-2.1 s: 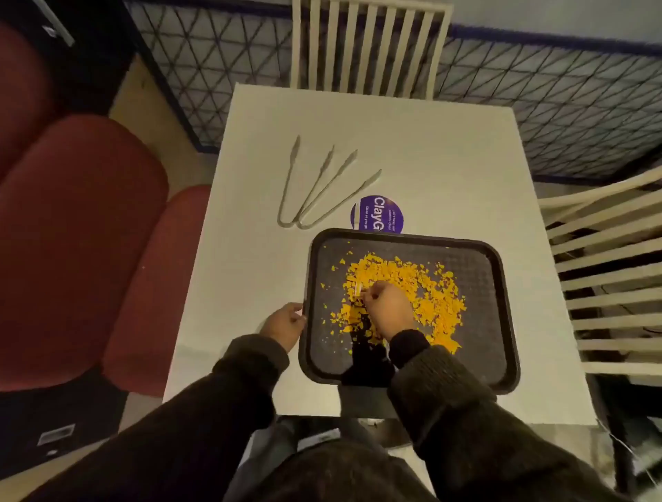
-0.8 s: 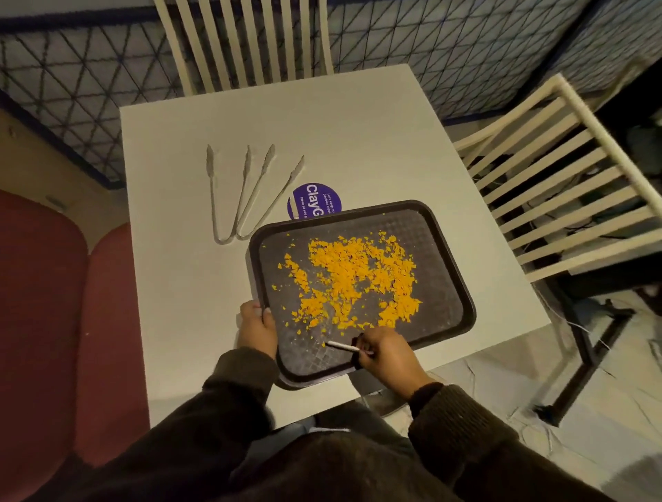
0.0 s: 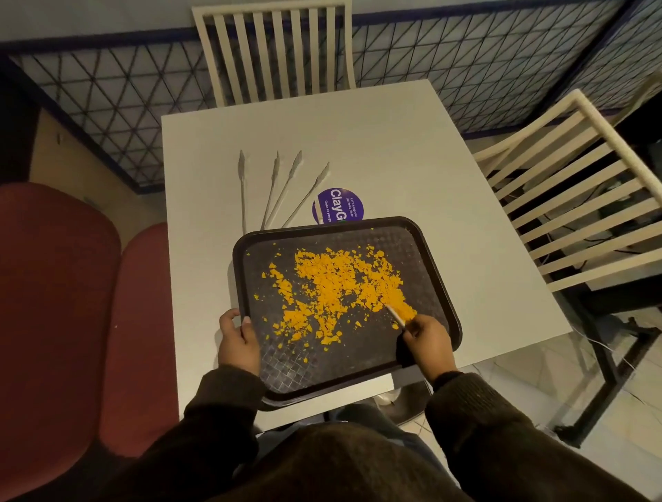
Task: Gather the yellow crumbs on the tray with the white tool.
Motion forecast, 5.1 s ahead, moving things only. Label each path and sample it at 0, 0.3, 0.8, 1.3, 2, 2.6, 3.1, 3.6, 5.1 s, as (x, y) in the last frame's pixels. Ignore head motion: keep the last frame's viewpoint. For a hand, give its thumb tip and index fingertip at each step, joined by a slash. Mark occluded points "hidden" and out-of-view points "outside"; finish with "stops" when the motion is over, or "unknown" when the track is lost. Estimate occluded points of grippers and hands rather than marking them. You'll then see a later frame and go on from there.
small white scraping tool: (396, 317) (395, 319) (401, 309) (351, 337) (367, 332) (346, 297) (340, 339) (383, 284) (376, 320)
right hand: (408, 332)/(407, 332) (407, 332)/(406, 333) (414, 324)/(410, 324) (369, 348)/(368, 352) (388, 335)/(383, 336) (359, 306)/(356, 309) (359, 348)/(352, 343) (387, 297)/(383, 296) (394, 333)/(391, 336)

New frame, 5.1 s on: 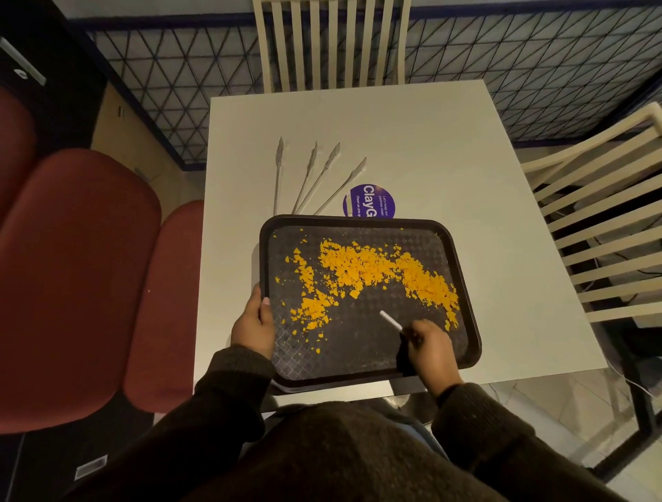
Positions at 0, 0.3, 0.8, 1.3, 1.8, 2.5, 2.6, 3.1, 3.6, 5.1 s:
small white scraping tool: (392, 322) (423, 294) (328, 351) (352, 307) (290, 355) (291, 321) (283, 317) (357, 295) (321, 318) (393, 297)
yellow crumbs: (365, 277) (361, 277) (365, 275) (366, 276) (367, 275) (373, 273) (374, 275) (377, 272) (378, 273) (387, 267)
left hand: (264, 299)/(256, 284) (263, 300)/(256, 284) (264, 296)/(259, 280) (263, 301)/(258, 284) (264, 298)/(258, 281) (264, 298)/(261, 279) (264, 299)/(261, 280) (264, 300)/(263, 282) (264, 299)/(261, 280) (263, 293)/(263, 273)
right hand: (409, 338)/(405, 341) (433, 306)/(427, 305) (352, 353)/(345, 353) (363, 319)/(361, 319) (305, 358)/(306, 364) (303, 333)/(301, 333) (293, 330)/(291, 328) (362, 309)/(360, 308) (334, 329)/(331, 330) (401, 312)/(398, 309)

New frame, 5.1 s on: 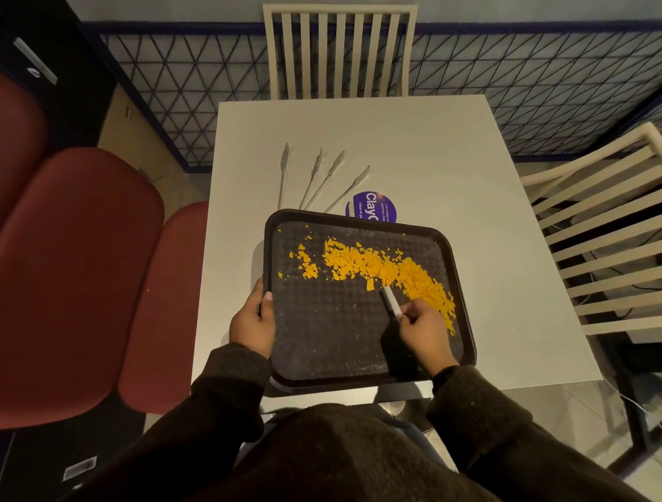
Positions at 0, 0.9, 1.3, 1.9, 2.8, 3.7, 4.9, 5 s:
small white scraping tool: (393, 302) (357, 295) (306, 278) (288, 302) (281, 257) (352, 247) (358, 306) (372, 296)
yellow crumbs: (388, 272) (388, 270) (394, 270) (395, 272) (398, 270) (415, 279) stops
right hand: (401, 317)/(398, 314) (365, 309)/(363, 309) (318, 291)/(313, 288) (303, 314)/(299, 318) (287, 267)/(285, 270) (356, 258)/(352, 259) (374, 312)/(370, 315) (386, 304)/(382, 308)

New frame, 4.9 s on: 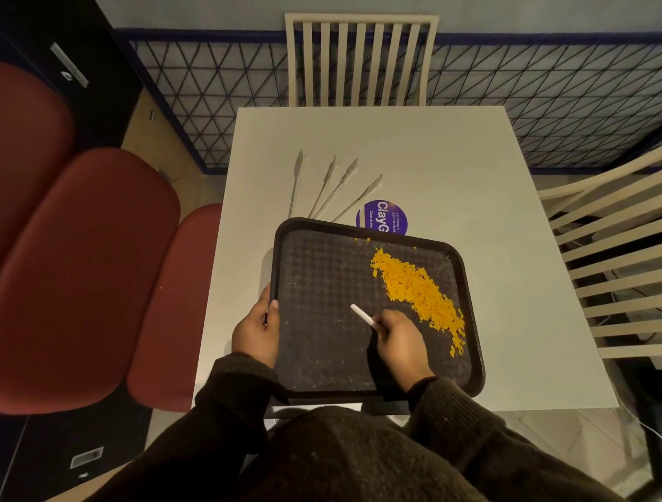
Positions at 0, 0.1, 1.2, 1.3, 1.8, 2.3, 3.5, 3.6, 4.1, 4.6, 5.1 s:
small white scraping tool: (363, 316) (378, 307) (352, 248) (363, 248) (395, 255) (404, 277) (392, 277) (381, 291) (415, 278) (415, 301) (425, 356)
yellow crumbs: (421, 293) (420, 293) (426, 289) (427, 289) (436, 284) (435, 284) (441, 283) (440, 288) (442, 278) (442, 285) (441, 289)
right hand: (379, 323)/(375, 326) (391, 315)/(387, 320) (356, 258)/(353, 255) (367, 257)/(364, 255) (396, 265)/(394, 266) (408, 291)/(405, 288) (400, 289)/(395, 290) (390, 303)/(385, 303) (421, 291)/(416, 292) (426, 315)/(418, 320) (444, 360)/(438, 364)

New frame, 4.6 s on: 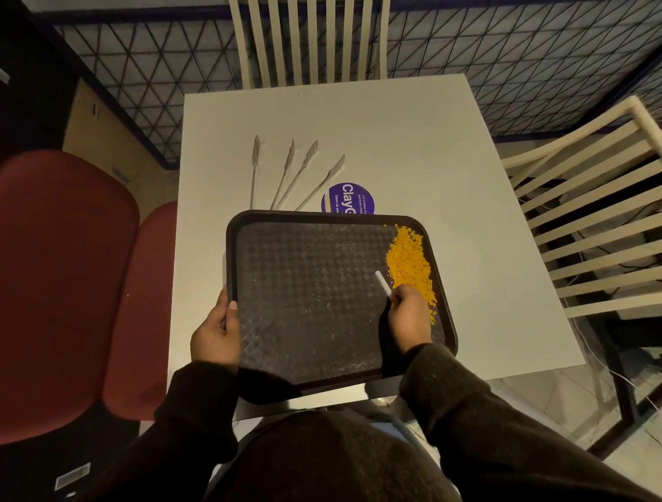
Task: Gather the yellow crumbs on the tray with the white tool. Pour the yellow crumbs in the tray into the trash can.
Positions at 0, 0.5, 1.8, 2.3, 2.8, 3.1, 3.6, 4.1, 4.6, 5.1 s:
dark brown plastic tray: (336, 298) (333, 297) (347, 332) (387, 449) outside outside outside outside (447, 498) (446, 492)
small white scraping tool: (384, 285) (399, 338) (432, 316) (447, 375) (511, 467) outside (495, 490) (451, 435) (437, 425) (418, 421)
yellow crumbs: (410, 265) (412, 270) (429, 305) outside outside outside outside outside outside outside
left hand: (230, 304)/(228, 286) (227, 299)/(228, 279) (261, 352)/(254, 344) outside outside outside outside outside outside outside
right hand: (397, 296)/(389, 303) (417, 340)/(412, 344) (434, 338)/(433, 341) outside/(473, 495) outside outside outside outside outside/(500, 501) outside/(497, 495)

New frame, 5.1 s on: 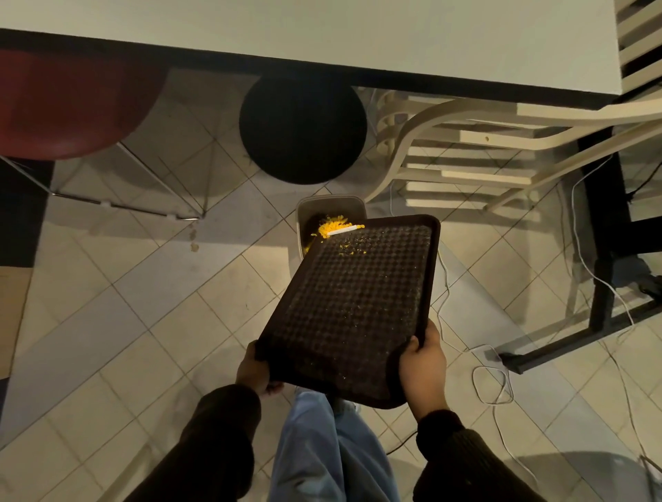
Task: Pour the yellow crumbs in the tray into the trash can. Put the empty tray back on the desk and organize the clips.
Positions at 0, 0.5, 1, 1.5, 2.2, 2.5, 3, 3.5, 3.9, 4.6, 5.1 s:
dark brown plastic tray: (354, 305) (351, 307) (339, 307) (336, 297) (342, 291) (348, 288) (362, 286) (358, 288) (358, 310) hidden outside
yellow crumbs: (335, 227) (312, 247) stops
left hand: (281, 355)/(277, 349) (274, 357)/(275, 349) (251, 349)/(252, 332) (245, 340)/(252, 327) (261, 353)/(265, 335) (280, 360)/(285, 351) (309, 364)/(317, 361) (308, 369)/(314, 364) (271, 377)/(282, 368) outside outside
right hand: (414, 334)/(418, 312) (409, 322)/(412, 305) (383, 321)/(397, 311) (378, 303)/(390, 295) (388, 291)/(397, 284) (395, 284)/(400, 274) (409, 267)/(409, 258) (404, 267)/(404, 263) (429, 309)/(427, 292) unknown

